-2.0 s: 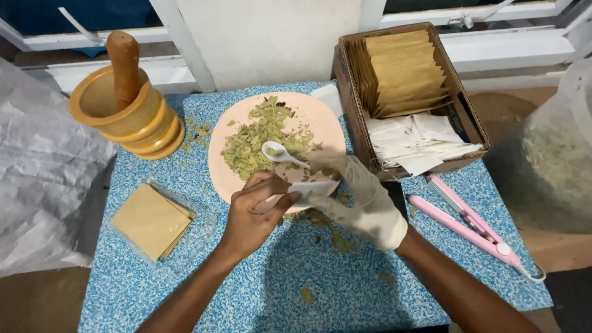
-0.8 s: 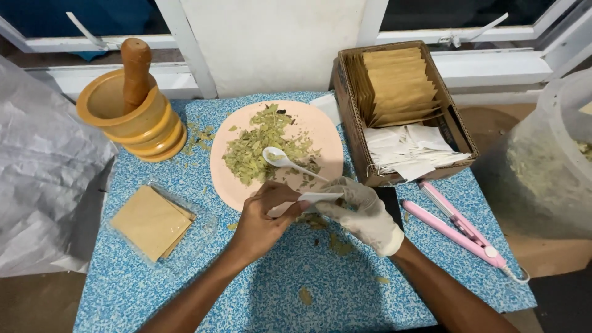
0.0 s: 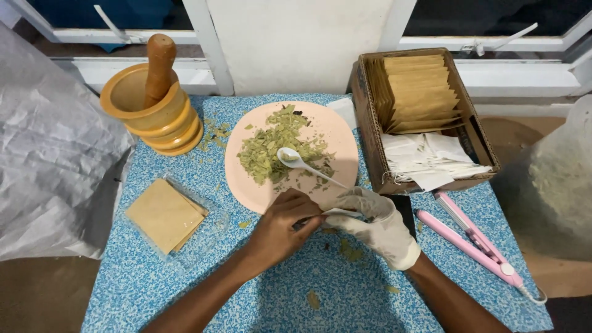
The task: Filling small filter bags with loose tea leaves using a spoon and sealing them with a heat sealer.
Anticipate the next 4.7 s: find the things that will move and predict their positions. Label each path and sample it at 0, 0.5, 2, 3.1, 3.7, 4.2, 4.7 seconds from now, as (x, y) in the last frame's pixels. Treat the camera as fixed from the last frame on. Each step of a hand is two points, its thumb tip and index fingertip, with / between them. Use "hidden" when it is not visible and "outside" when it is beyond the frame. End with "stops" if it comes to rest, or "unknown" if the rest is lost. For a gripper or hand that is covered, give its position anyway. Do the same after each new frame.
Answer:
white filter tea bag: (337, 214) (328, 203) (272, 154) (282, 169) (329, 223) (331, 225) (333, 229)
brown paper sachet: (165, 215) (165, 215) (166, 211) (316, 215) (322, 221) (324, 222) (331, 230)
left hand: (323, 215)/(321, 222) (312, 205)/(312, 205) (259, 158)/(259, 157) (262, 176)/(271, 173) (314, 217)/(314, 224) (316, 226)/(319, 219) (322, 232)/(325, 222)
right hand: (319, 220)/(321, 207) (317, 213)/(328, 188) (225, 244)/(221, 242) (339, 201)/(337, 208) (337, 206)/(333, 198) (341, 208)/(334, 204) (339, 209)/(337, 211)

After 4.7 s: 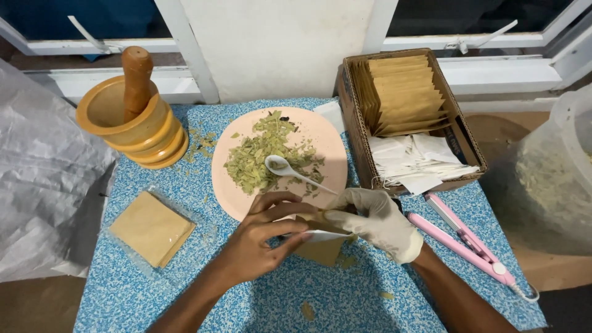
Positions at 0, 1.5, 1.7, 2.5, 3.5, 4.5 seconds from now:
white filter tea bag: (323, 238) (321, 238) (321, 241) (322, 248) (306, 200) (297, 201)
brown paper sachet: (319, 240) (332, 251) (332, 253) (333, 259) (320, 172) (315, 178)
left hand: (311, 241)/(315, 230) (309, 238)/(313, 232) (311, 238)/(316, 233) (314, 244)/(322, 237) (293, 203)/(291, 198) (284, 199)/(286, 198)
right hand: (328, 216)/(326, 218) (337, 218)/(326, 214) (323, 227)/(318, 224) (324, 235)/(316, 238) (340, 174)/(348, 161) (339, 185)/(343, 173)

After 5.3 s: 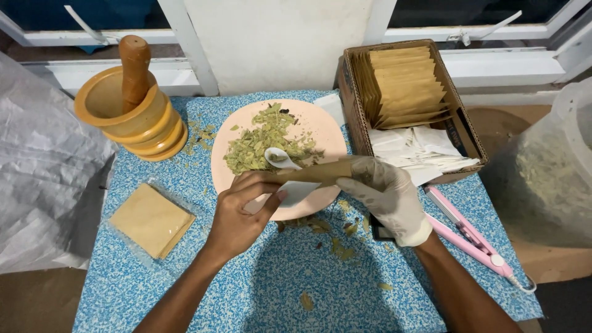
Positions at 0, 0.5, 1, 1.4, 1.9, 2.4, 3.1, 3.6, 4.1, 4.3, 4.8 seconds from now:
white filter tea bag: (298, 192) (299, 200) (297, 193) (293, 192) (289, 191) (291, 191) (290, 190) (287, 187) (284, 181) (286, 184) (297, 193)
brown paper sachet: (313, 173) (318, 178) (313, 177) (316, 178) (319, 176) (320, 177) (329, 182) (325, 185) (320, 181) (325, 182) (322, 172)
left hand: (282, 191)/(286, 191) (284, 196)/(288, 195) (283, 194)/(288, 191) (278, 191)/(284, 190) (275, 188)/(278, 190) (277, 192)/(279, 193) (276, 192)/(278, 193) (274, 189)/(275, 193) (269, 183)/(272, 184) (271, 186)/(274, 186) (283, 196)/(286, 196)
right hand: (337, 183)/(335, 170) (351, 180)/(348, 168) (340, 192)/(337, 176) (340, 199)/(339, 181) (344, 191)/(340, 181) (339, 199)/(334, 180) (325, 207)/(317, 185) (336, 215)/(327, 194) (334, 219)/(321, 191) (331, 211)/(315, 186) (365, 194)/(352, 186)

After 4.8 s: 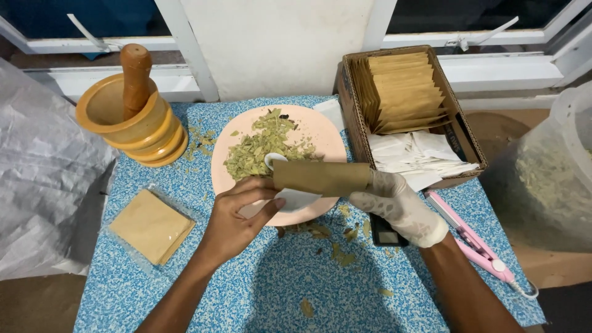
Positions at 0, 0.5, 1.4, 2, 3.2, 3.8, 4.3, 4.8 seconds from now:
white filter tea bag: (296, 199) (299, 205) (300, 204) (319, 233) (329, 249) (323, 227) (315, 217) (324, 223)
brown paper sachet: (321, 178) (325, 180) (327, 178) (316, 212) (311, 212) (301, 198) (292, 189) (299, 196)
left hand: (282, 202)/(285, 203) (283, 205)/(287, 204) (285, 205)/(287, 201) (306, 234)/(307, 230) (322, 249)/(325, 244) (314, 231)/(316, 222) (305, 218)/(306, 214) (312, 225)/(313, 221)
right hand: (364, 200)/(352, 191) (357, 197)/(342, 186) (342, 206)/(320, 201) (339, 227)/(321, 227) (345, 228)/(333, 229) (340, 216)/(317, 199) (317, 230)/(313, 206) (313, 227)/(311, 217)

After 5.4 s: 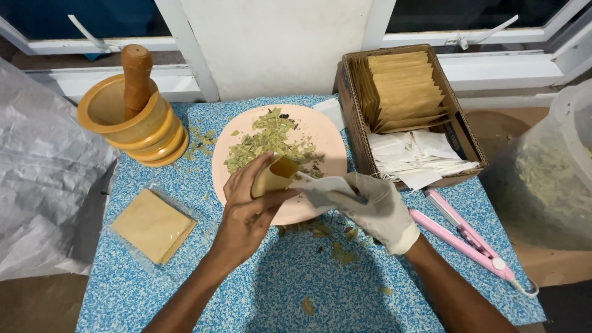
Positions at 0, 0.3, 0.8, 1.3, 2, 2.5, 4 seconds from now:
white filter tea bag: (322, 191) (330, 184) (342, 173) (334, 181) (331, 185) (330, 189) (320, 193)
brown paper sachet: (275, 177) (286, 183) (287, 189) (289, 192) (289, 194) (295, 199) (295, 202)
left hand: (285, 202)/(296, 195) (291, 208)/(309, 194) (295, 213)/(279, 167) (295, 217)/(284, 172) (295, 217)/(285, 167) (299, 220)/(297, 176) (299, 226)/(298, 181)
right hand: (326, 200)/(327, 195) (326, 191)/(326, 189) (347, 179)/(336, 171) (343, 180)/(332, 172) (337, 188)/(328, 185) (336, 193)/(326, 185) (338, 197)/(334, 178)

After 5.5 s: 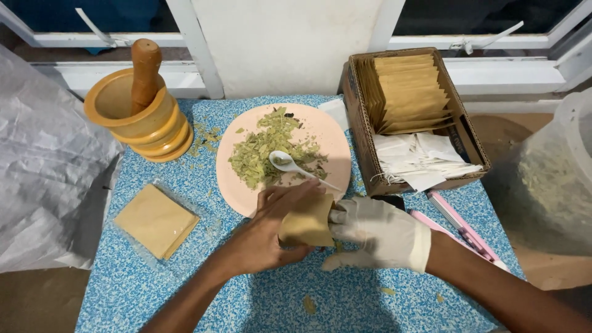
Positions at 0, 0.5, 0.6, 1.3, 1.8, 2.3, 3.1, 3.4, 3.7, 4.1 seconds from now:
left hand: (307, 253)/(312, 188) (314, 261)/(316, 183) (316, 262)/(318, 185) (318, 261)/(316, 182) (313, 255)/(308, 179) (316, 253)/(310, 177) (313, 256)/(313, 185) (313, 257)/(313, 186) (310, 250)/(307, 181) (314, 258)/(314, 187)
right hand: (317, 266)/(320, 235) (322, 265)/(336, 233) (320, 265)/(325, 230) (324, 271)/(335, 240) (344, 247)/(340, 235) (345, 212)/(343, 207) (359, 239)/(341, 231) (343, 246)/(330, 238) (355, 248)/(338, 237) (344, 247)/(331, 244)

